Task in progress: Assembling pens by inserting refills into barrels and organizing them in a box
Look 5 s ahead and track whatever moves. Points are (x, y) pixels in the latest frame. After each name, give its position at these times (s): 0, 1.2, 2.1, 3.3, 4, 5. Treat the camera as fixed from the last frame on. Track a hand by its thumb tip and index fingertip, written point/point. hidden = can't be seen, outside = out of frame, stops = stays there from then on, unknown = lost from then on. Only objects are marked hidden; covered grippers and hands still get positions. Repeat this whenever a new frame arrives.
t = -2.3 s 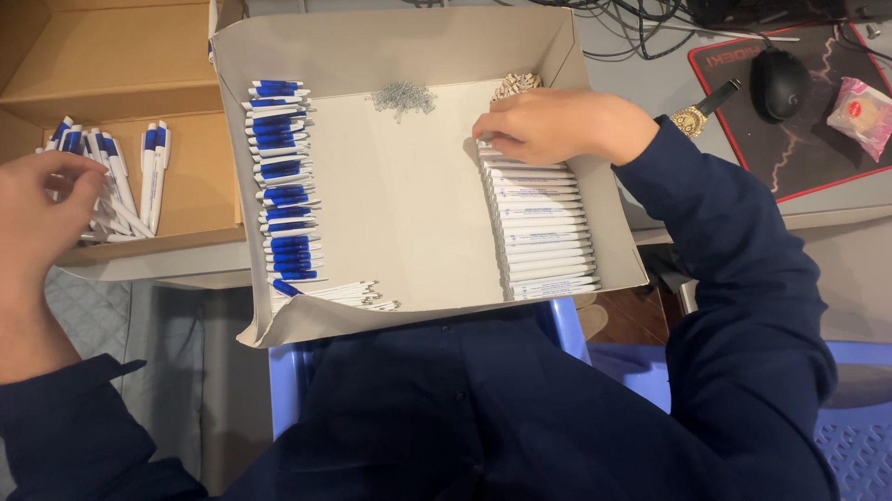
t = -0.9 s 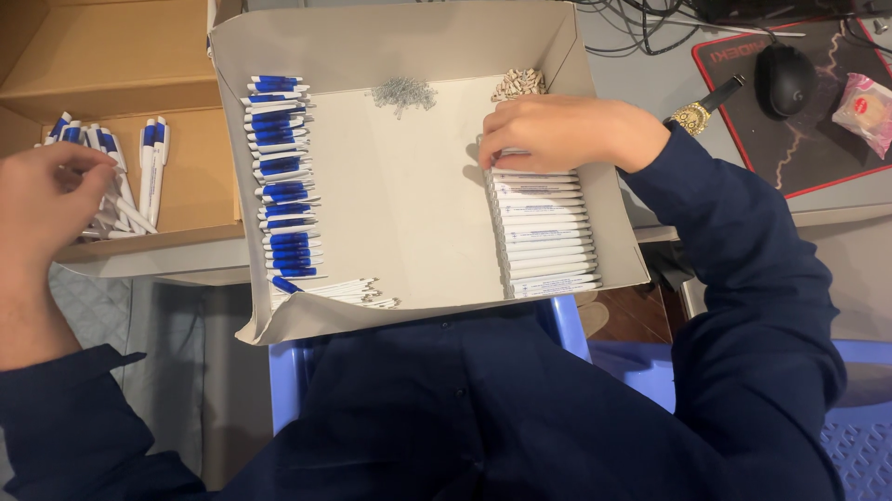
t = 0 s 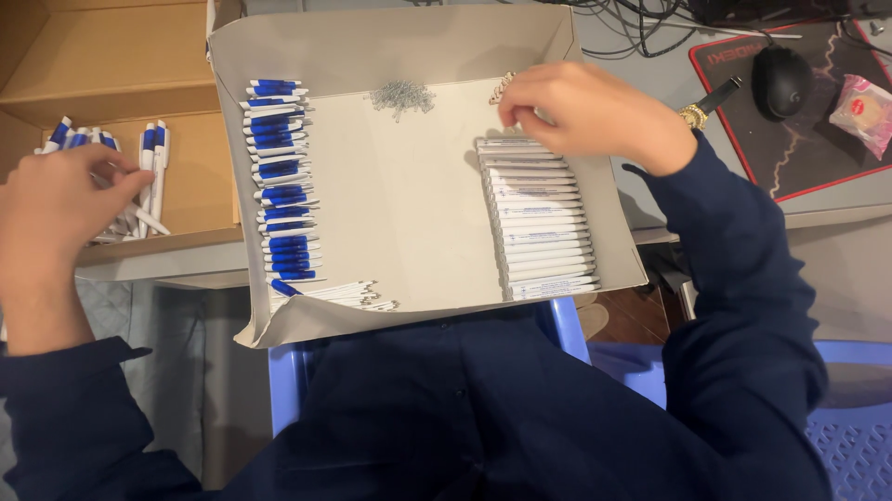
white pen barrel with refill: hidden (114, 106) (461, 223) (453, 214) (454, 213) (454, 196)
blue pen top with white clip: hidden (26, 29) (377, 235) (385, 239) (383, 223) (389, 198)
left hand: (146, 175)/(127, 179) (117, 107)/(97, 100) (412, 245)/(446, 204) (388, 252)/(403, 229) (378, 231)/(396, 221) (381, 211)/(394, 195)
right hand: (527, 111)/(515, 128) (514, 226)/(525, 229) (501, 221)/(504, 233) (500, 191)/(511, 225) (503, 206)/(502, 221) (506, 186)/(529, 222)

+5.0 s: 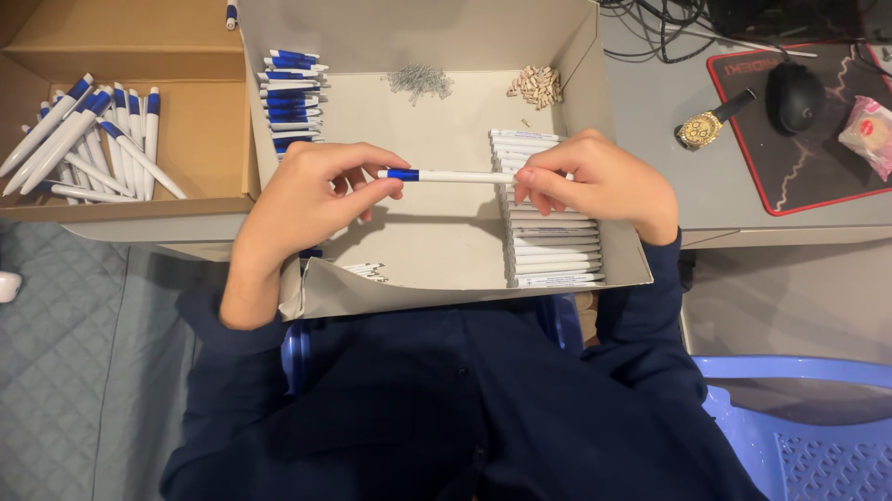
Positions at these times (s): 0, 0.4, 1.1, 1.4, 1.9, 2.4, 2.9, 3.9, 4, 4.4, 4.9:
blue pen top with white clip: (403, 174) (403, 178) (407, 177) (408, 181) (406, 185) (410, 188) (410, 191) (409, 185) (410, 186) stops
left hand: (393, 187)/(408, 171) (391, 188)/(411, 178) (391, 191)/(399, 178) (391, 193)/(402, 186) (390, 193)/(403, 189) (389, 189)/(402, 194) (389, 187)/(398, 205) (399, 210)/(407, 178) (395, 205)/(405, 181) (392, 203)/(406, 191) (392, 200)/(409, 196)
right hand: (520, 171)/(540, 210) (523, 170)/(529, 199) (534, 163)/(550, 198) (528, 168)/(540, 197) (528, 172)/(530, 195) (529, 178)/(522, 189) (528, 180)/(520, 182) (532, 162)/(540, 196) (531, 163)/(541, 198) (529, 167)/(543, 197) (530, 174)/(528, 193)

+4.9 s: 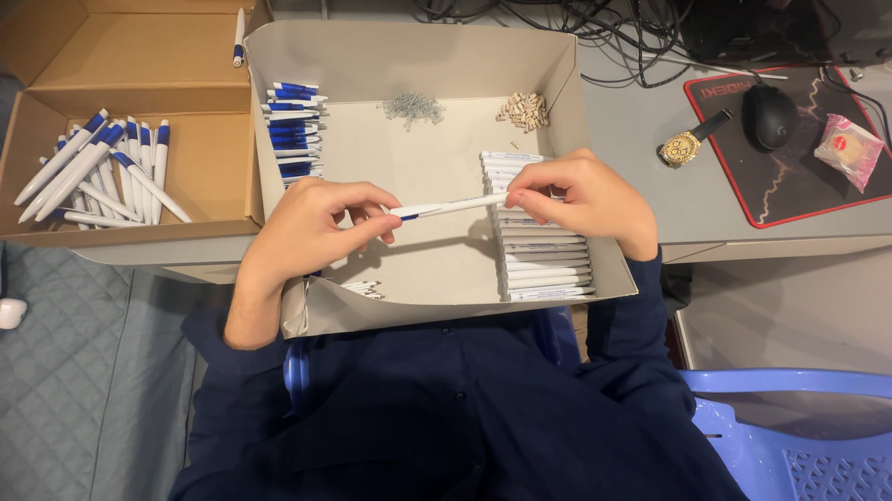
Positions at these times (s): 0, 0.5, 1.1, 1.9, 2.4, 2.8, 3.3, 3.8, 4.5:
left hand: (387, 220)/(403, 216) (389, 217)/(404, 204) (387, 214)/(403, 207) (390, 229)/(399, 208) (388, 224)/(399, 216) (388, 221)/(399, 222) (384, 218)/(396, 229) (385, 215)/(394, 233) (389, 227)/(403, 200)
right hand: (516, 193)/(515, 211) (516, 198)/(506, 201) (515, 200)/(507, 194) (517, 192)/(510, 204) (516, 189)/(517, 210) (517, 192)/(509, 200) (518, 197)/(508, 194) (518, 204)/(506, 194) (517, 189)/(522, 213)

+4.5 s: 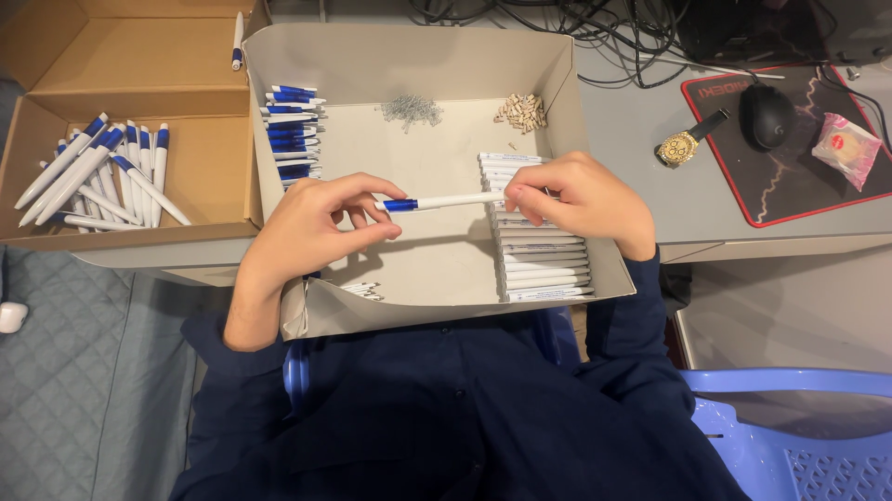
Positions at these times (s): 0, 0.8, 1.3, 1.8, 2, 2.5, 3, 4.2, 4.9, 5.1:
left hand: (387, 228)/(401, 200) (386, 224)/(399, 216) (384, 220)/(399, 221) (383, 215)/(401, 216) (388, 221)/(405, 194) (384, 221)/(402, 205) (382, 217)/(399, 212) (384, 211)/(393, 235) (393, 226)/(404, 205) (392, 230)/(402, 205)
right hand: (514, 189)/(520, 213) (514, 197)/(514, 210) (515, 202)/(510, 196) (515, 206)/(513, 195) (515, 201)/(514, 198) (517, 188)/(518, 211) (515, 197)/(511, 201) (515, 204)/(513, 192) (516, 184)/(520, 208) (514, 181)/(524, 209)

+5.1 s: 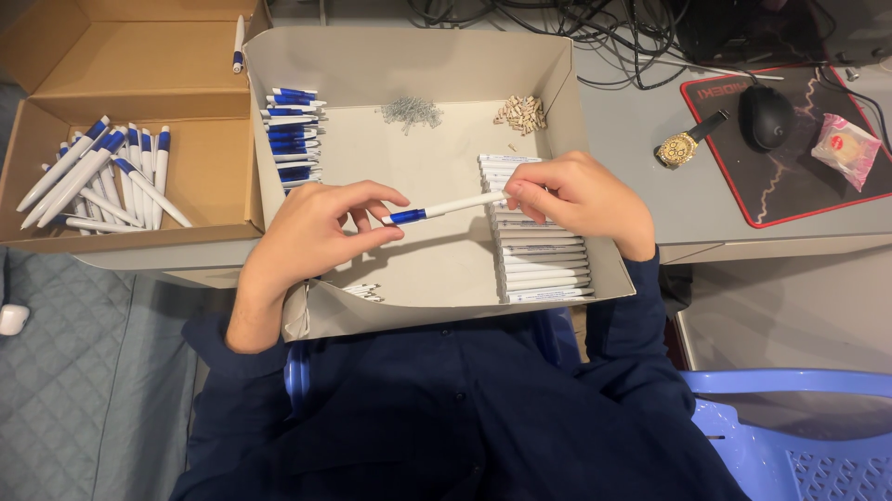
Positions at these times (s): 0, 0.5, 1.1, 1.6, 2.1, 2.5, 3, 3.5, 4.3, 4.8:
white pen barrel with refill: (470, 202) (468, 200) (475, 199) (476, 198) (472, 189) (476, 178) (485, 168) (493, 162) (483, 192) (486, 192)
blue pen top with white clip: (407, 216) (407, 213) (409, 214) (409, 212) (403, 198) (397, 189) (386, 183) (375, 173) (456, 45) (529, 52)
left hand: (392, 232)/(402, 207) (389, 226)/(396, 213) (385, 217)/(396, 223) (383, 212)/(392, 227) (376, 201)/(394, 212) (369, 194)/(389, 198) (358, 192)/(376, 196) (353, 193)/(369, 186) (449, 59)/(440, 55) (514, 55)/(495, 44)
right hand: (513, 183)/(524, 211) (515, 189)/(511, 204) (517, 196)/(510, 194) (516, 198)/(508, 190) (519, 178)/(512, 195) (528, 166)/(520, 191) (537, 155)/(527, 182) (542, 150)/(522, 174) (528, 165)/(535, 193) (530, 164)/(541, 193)

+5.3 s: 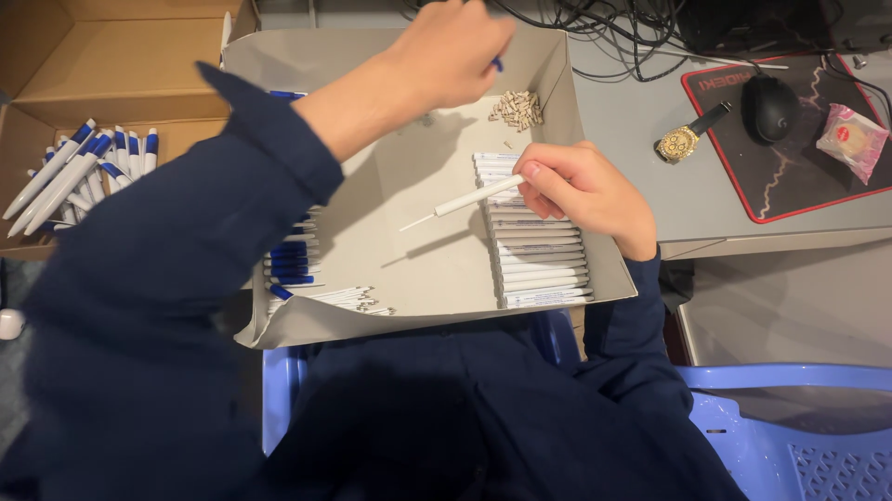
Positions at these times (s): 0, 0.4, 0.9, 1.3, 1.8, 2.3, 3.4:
blue pen top with white clip: (498, 64) (417, 179) (396, 232) (403, 242) (352, 187) (295, 201) hidden
left hand: (480, 61)/(485, 56) (416, 183)/(415, 181) (379, 232)/(377, 219) (384, 241)/(386, 228) (333, 194)/(326, 179) (264, 200)/(263, 198) (374, 182)/(359, 179)

